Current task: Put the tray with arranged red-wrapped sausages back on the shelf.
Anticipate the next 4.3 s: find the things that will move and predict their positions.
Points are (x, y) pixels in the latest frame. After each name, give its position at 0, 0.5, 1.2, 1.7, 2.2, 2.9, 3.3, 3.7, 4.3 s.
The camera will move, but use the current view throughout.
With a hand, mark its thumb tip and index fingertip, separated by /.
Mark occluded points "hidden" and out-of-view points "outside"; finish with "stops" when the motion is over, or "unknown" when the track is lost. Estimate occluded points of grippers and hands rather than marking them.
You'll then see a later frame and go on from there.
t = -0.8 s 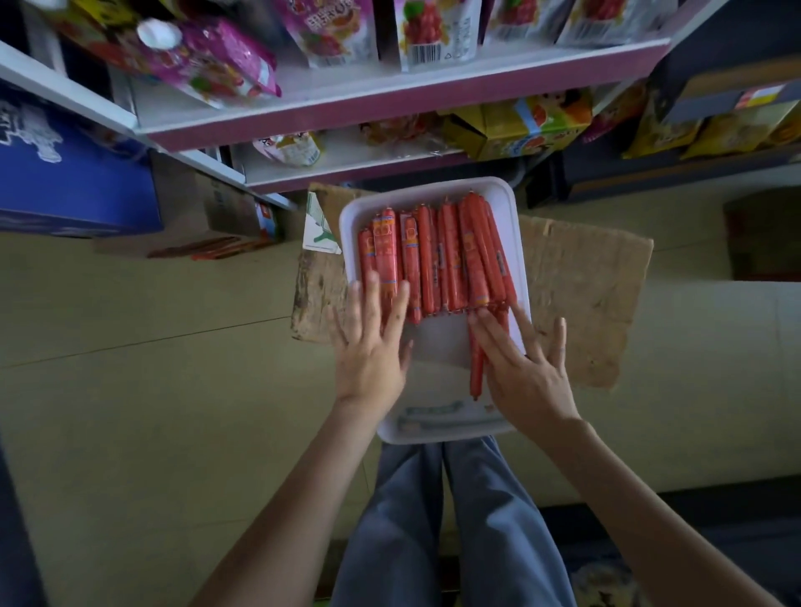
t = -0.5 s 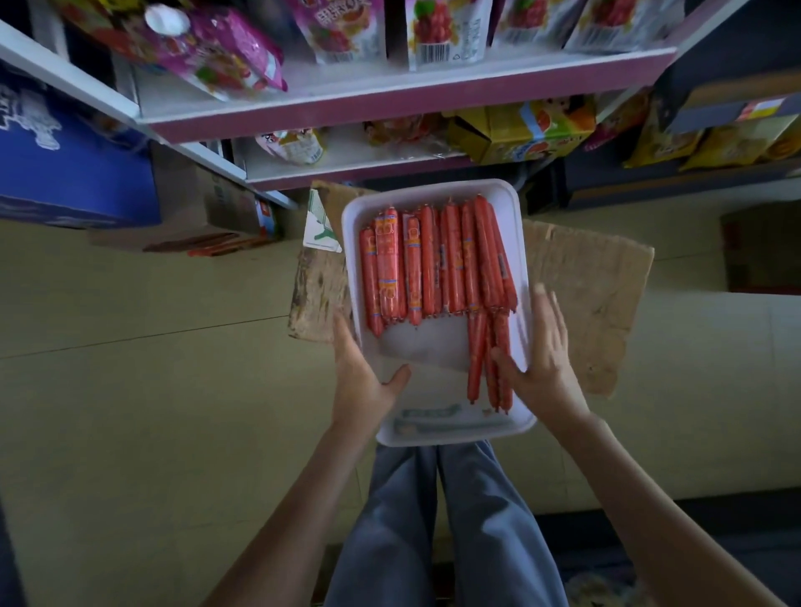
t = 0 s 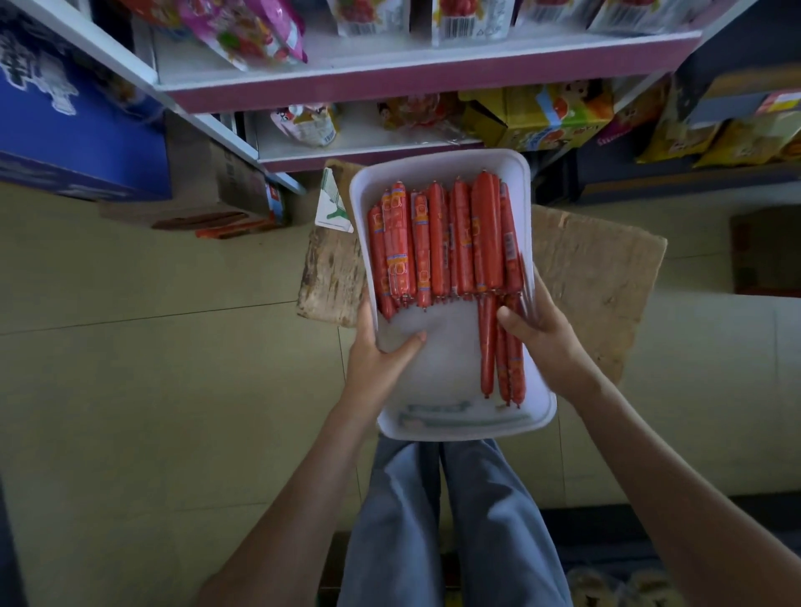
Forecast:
white plastic tray of red-wrapped sausages: (451, 297) (360, 295) hidden outside hidden hidden hidden hidden hidden
left hand: (422, 330)/(384, 279) (247, 428)/(102, 248) unknown
right hand: (495, 308)/(505, 259) (494, 358)/(519, 113) unknown

